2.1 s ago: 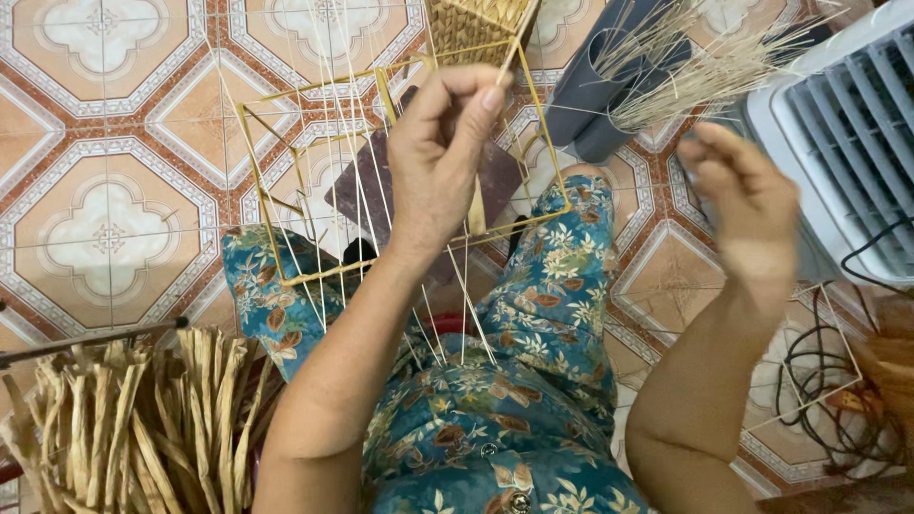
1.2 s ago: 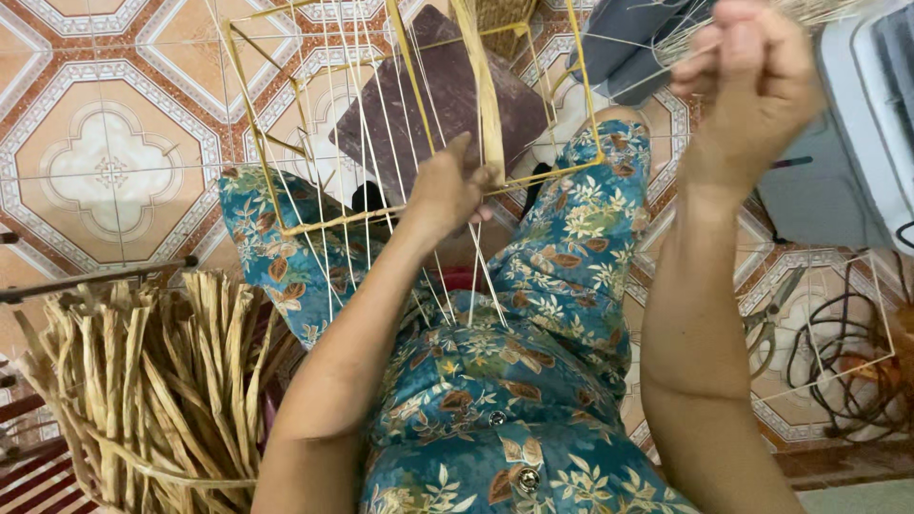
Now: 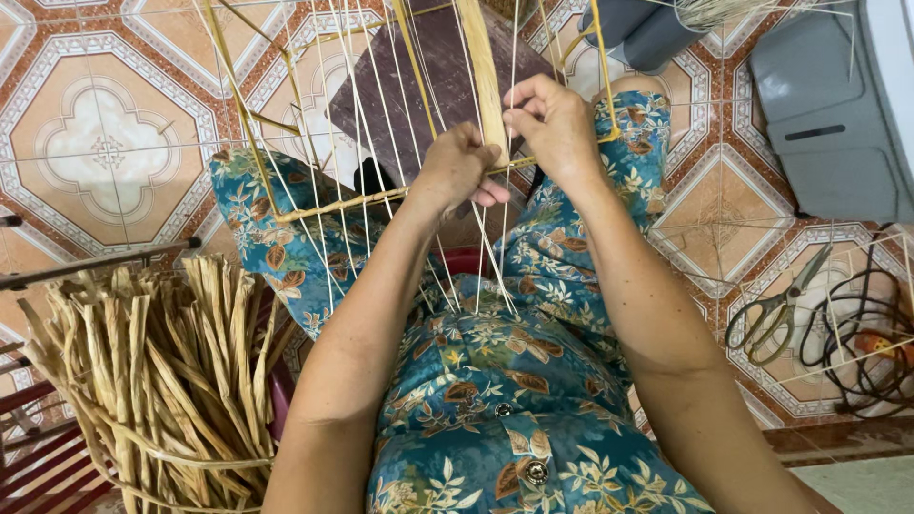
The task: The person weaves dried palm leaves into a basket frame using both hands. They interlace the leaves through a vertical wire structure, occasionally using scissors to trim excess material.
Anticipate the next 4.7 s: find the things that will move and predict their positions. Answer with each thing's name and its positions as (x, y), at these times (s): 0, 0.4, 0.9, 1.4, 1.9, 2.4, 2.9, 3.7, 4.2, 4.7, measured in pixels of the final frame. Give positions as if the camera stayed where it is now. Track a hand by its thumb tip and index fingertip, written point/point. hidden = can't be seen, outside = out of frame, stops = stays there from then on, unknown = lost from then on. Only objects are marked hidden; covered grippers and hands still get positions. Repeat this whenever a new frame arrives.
dried palm leaf strip: (481, 64) (482, 68) (475, 66) (461, 63) (541, 190) (584, 60) (519, 70) (527, 52) (530, 36) (522, 33)
thin pale stick: (511, 86) (507, 89) (510, 94) (513, 96) (494, 96) (482, 92) (481, 89) (497, 75) (483, 67) (472, 69)
left hand: (495, 147)/(493, 152) (499, 145)/(491, 152) (494, 148)/(499, 139) (491, 156)/(505, 148) (502, 144)/(506, 154) (523, 159)/(503, 161) (517, 155)/(503, 155) (482, 128)/(467, 98) (518, 147)/(518, 160) (514, 156)/(512, 165)
right hand: (509, 113)/(510, 102) (507, 123)/(505, 111) (515, 179)/(514, 133) (487, 156)/(476, 125) (551, 179)/(555, 202) (698, 63)/(632, 66) (549, 158)/(539, 127) (530, 126)/(538, 142) (556, 118)/(552, 114) outside

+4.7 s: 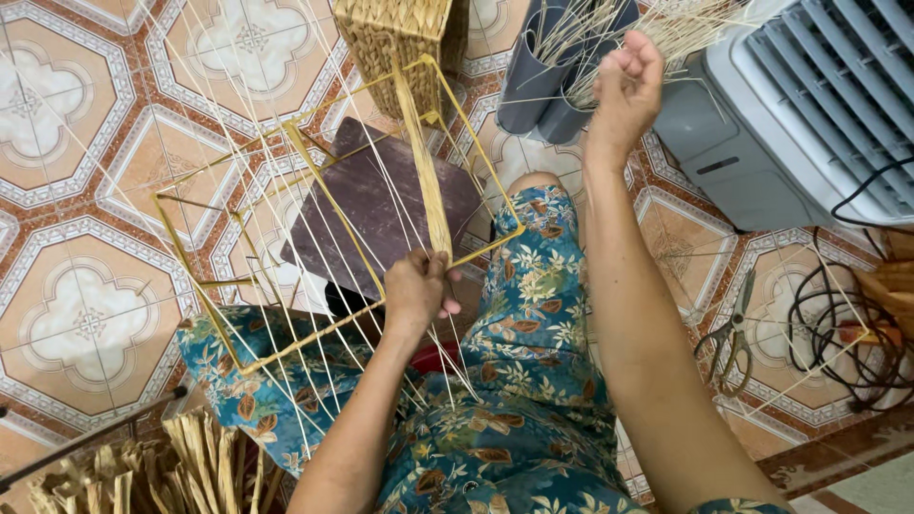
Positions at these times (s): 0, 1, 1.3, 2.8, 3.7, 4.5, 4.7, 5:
thin pale stick: (391, 193) (396, 198) (398, 195) (404, 186) (408, 176) (399, 173) (392, 172) (407, 174)
right hand: (607, 60)/(625, 40) (640, 29)/(635, 28) (614, 78)/(603, 49) (816, 2)/(799, 0) (740, 176)/(729, 137) (342, 459)/(303, 450) (481, 231)/(525, 121) (472, 192)/(475, 182)

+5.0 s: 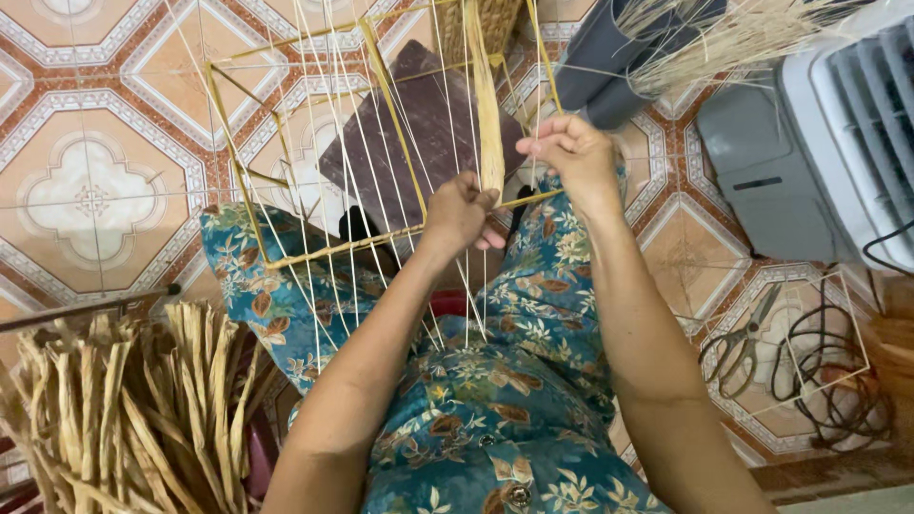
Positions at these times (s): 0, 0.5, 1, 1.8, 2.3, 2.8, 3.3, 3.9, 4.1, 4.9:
dried palm leaf strip: (487, 100) (486, 111) (488, 117) (482, 128) (483, 123) (468, 122) (469, 112) (454, 113) (441, 116) (562, 207)
thin pale stick: (468, 107) (469, 123) (470, 131) (467, 137) (469, 132) (462, 133) (454, 129) (442, 130) (439, 132) (479, 127)
thin pale stick: (538, 100) (561, 95) (537, 111) (501, 137) (499, 138) (495, 138) (494, 136) (498, 134) (497, 132) (490, 131)
left hand: (494, 190)/(494, 194) (491, 188)/(490, 190) (494, 191)/(494, 193) (492, 187)/(490, 189) (492, 183)/(487, 187) (488, 186)/(479, 187) (487, 185)/(479, 181) (487, 190)/(493, 170) (491, 195)/(499, 187) (503, 215)/(507, 196)
right hand: (532, 141)/(537, 130) (523, 153)/(526, 151) (539, 85)/(542, 88) (502, 167)/(503, 166) (521, 165)/(521, 161) (509, 235)/(507, 244) (500, 184)/(494, 165) (489, 169)/(495, 166) (483, 196)/(472, 174) (571, 197)/(559, 199)

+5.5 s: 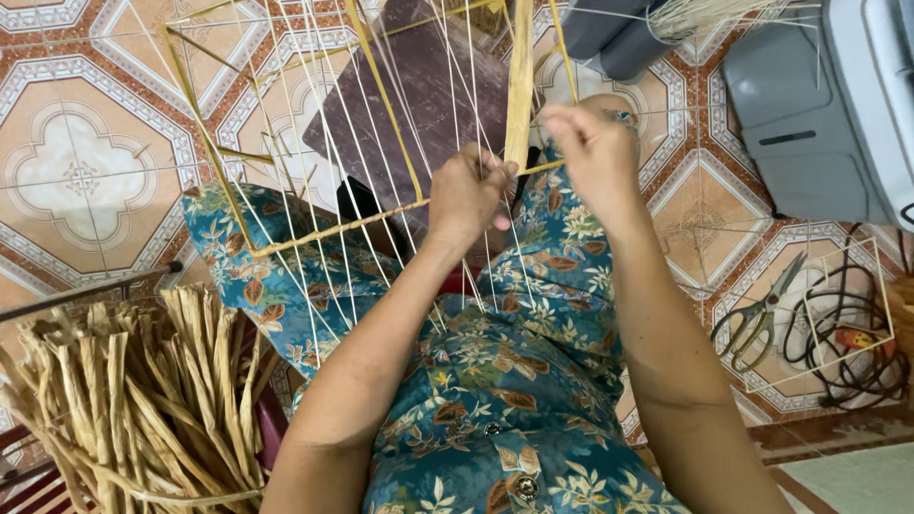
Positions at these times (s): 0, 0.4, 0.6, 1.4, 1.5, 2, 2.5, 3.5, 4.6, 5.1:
dried palm leaf strip: (520, 79) (511, 74) (518, 72) (516, 64) (515, 61) (512, 65) (510, 63) (522, 70) (510, 77) (505, 87)
thin pale stick: (457, 93) (433, 93) (437, 92) (442, 80) (438, 80) (445, 83) (448, 81) (458, 94) (451, 92) (447, 98)
thin pale stick: hidden hidden hidden hidden hidden hidden outside (446, 160) hidden (531, 81)
left hand: (516, 165)/(499, 175) (468, 162)/(456, 130) (500, 189)/(479, 142) (509, 171)/(506, 175) (507, 172)/(505, 177) (504, 172)/(503, 177) (504, 170)/(502, 175) (229, 158)/(266, 104) (504, 155)/(505, 158) (501, 155)/(501, 154)
right hand: (548, 122)/(541, 111) (510, 140)/(531, 70) (514, 130)/(523, 115) (712, 24)/(705, 12) outside outside outside (540, 179)/(533, 144) unknown

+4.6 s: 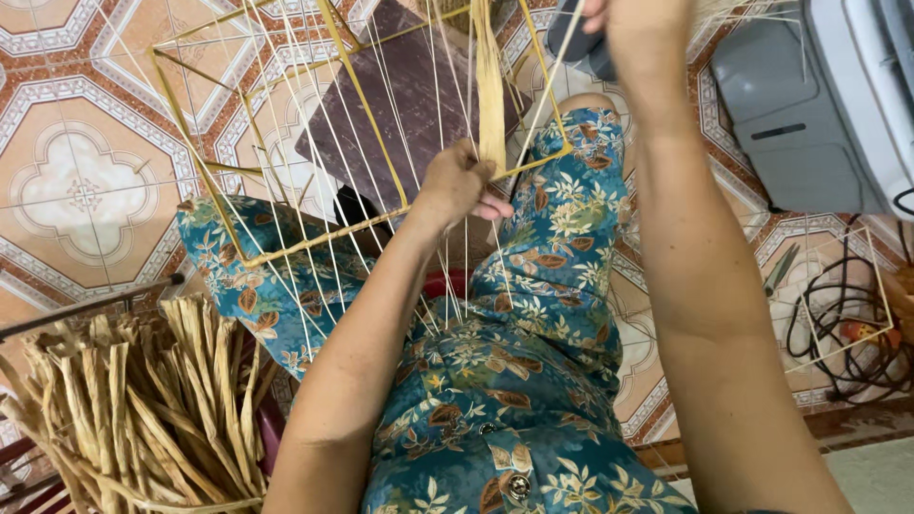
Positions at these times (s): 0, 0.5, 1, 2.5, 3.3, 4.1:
dried palm leaf strip: (490, 86) (487, 96) (482, 102) (471, 81) (593, 202) (518, 89)
thin pale stick: (438, 103) (435, 109) (434, 111) (430, 106) (456, 95) (445, 100)
thin pale stick: hidden (515, 88) (496, 104) (499, 107) (490, 99) (489, 100)
left hand: (491, 161)/(493, 163) (488, 161)/(489, 160) (484, 160)/(485, 159) (487, 157)/(500, 163) (508, 173)/(508, 165) (478, 156)/(476, 139)

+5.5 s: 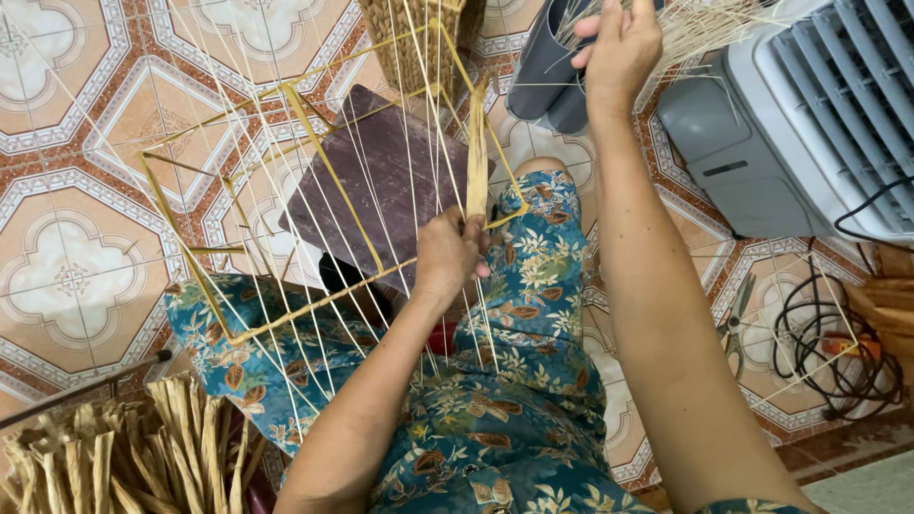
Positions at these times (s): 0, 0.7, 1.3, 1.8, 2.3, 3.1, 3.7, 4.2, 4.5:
yellow wire basket frame: (336, 178) (331, 178) (330, 181) (329, 182) (333, 183) (330, 182) (331, 180) (299, 217) (299, 217)
dried palm leaf strip: (478, 146) (477, 152) (476, 153) (476, 153) (477, 155) (476, 153) (477, 151) (454, 132) (454, 132)
thin pale stick: (410, 160) (408, 162) (407, 163) (408, 165) (410, 167) (407, 164) (406, 165) (376, 189) (376, 189)
thin pale stick: (434, 160) (429, 162) (427, 163) (427, 165) (429, 167) (427, 164) (424, 165) (390, 186) (390, 186)
thin pale stick: (448, 160) (451, 161) (452, 160) (452, 162) (453, 164) (452, 161) (454, 160) (422, 137) (422, 137)
thin pale stick: hidden hidden hidden hidden hidden (629, 62) (611, 77) (496, 134) (341, 182)
left hand: (480, 214)/(481, 227) (480, 217)/(480, 227) (479, 216)/(480, 224) (479, 216)/(479, 223) (480, 217)/(481, 224) (480, 215)/(482, 224) (476, 213)/(452, 180) (490, 175)/(488, 139) (63, 243)/(161, 199)
right hand: outside (640, 9)/outside outside/(665, 4) outside outside/(670, 6) (647, 7)/(655, 5) (629, 48)/(609, 22) (452, 235)/(438, 206) (505, 160)/(499, 151)

